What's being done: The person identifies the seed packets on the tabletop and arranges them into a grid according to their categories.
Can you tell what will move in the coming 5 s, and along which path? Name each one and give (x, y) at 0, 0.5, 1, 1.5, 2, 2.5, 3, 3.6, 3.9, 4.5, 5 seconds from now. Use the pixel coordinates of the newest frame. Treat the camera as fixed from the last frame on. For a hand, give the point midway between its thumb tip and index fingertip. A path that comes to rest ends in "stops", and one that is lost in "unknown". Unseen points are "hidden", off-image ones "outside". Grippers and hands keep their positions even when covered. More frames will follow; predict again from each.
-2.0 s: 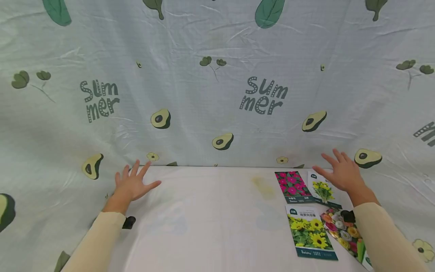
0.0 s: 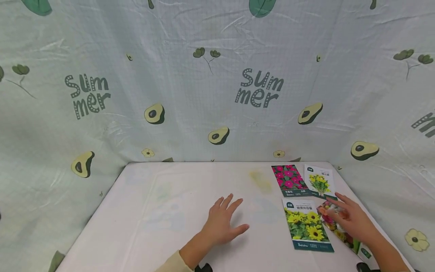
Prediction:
yellow sunflower seed packet: (307, 224) (307, 224) (307, 224) (307, 224) (307, 224) (307, 223) (307, 223) (303, 226) (301, 226) (299, 226) (296, 226)
left hand: (242, 211) (263, 221) (277, 230) (290, 238) (303, 238) (314, 235) (318, 235) (314, 234) (312, 235) stops
right hand: (322, 206) (330, 215) (332, 224) (329, 223) stops

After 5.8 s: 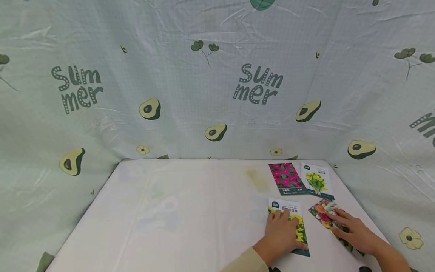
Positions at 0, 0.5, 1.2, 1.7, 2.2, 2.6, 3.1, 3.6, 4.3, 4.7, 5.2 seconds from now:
yellow sunflower seed packet: (288, 225) (285, 226) (280, 226) (276, 226) (272, 227) (268, 226) (264, 227) (259, 226) (253, 226) (250, 226) (247, 226)
left hand: (302, 236) (298, 236) (293, 237) (290, 237) (286, 237) (282, 236) (277, 237) (273, 236) (266, 235) (263, 235) (260, 234)

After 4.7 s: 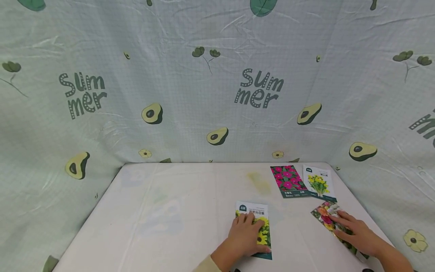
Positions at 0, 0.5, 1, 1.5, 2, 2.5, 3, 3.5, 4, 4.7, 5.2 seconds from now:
yellow sunflower seed packet: (252, 229) (249, 229) (244, 229) (241, 229) (237, 229) (233, 229) (229, 229) (225, 228) (221, 228) (217, 228) (214, 228)
left hand: (266, 237) (262, 237) (258, 237) (254, 237) (250, 237) (246, 236) (243, 235) (238, 235) (234, 235) (229, 235) (227, 234)

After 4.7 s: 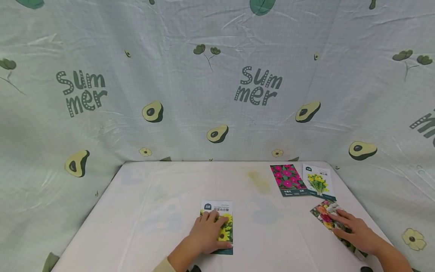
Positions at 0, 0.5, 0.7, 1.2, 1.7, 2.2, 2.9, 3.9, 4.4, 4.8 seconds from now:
multicolored flower seed packet: (341, 227) (340, 227) (340, 227) (340, 228) (339, 228) (338, 228) (337, 228) (336, 228) (332, 228) (330, 228)
right hand: (327, 220) (327, 221) (327, 221) (326, 223) (326, 223) (324, 223) (323, 222) (322, 222) (318, 222) (317, 222)

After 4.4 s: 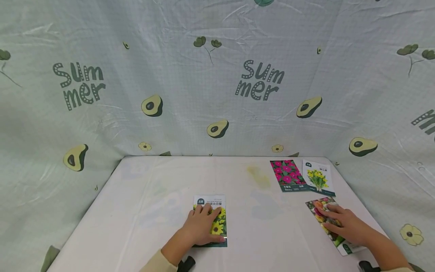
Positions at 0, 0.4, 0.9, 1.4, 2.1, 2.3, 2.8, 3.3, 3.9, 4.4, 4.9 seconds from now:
multicolored flower seed packet: (331, 224) (329, 224) (323, 225) (315, 225) (308, 225) (304, 225) (298, 226) (295, 226) (288, 225) (282, 225) (277, 223)
right hand: (317, 218) (316, 218) (310, 219) (302, 219) (293, 219) (290, 219) (284, 220) (281, 221) (273, 220) (267, 219) (263, 218)

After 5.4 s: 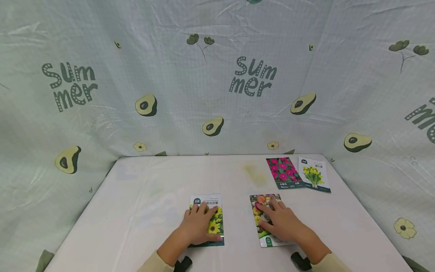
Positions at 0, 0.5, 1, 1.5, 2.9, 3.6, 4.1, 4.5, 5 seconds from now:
multicolored flower seed packet: (270, 219) (268, 218) (265, 217) (261, 216) (252, 217) (251, 217) stops
right hand: (255, 215) (253, 215) (250, 213) (246, 212) (236, 213) (235, 214) stops

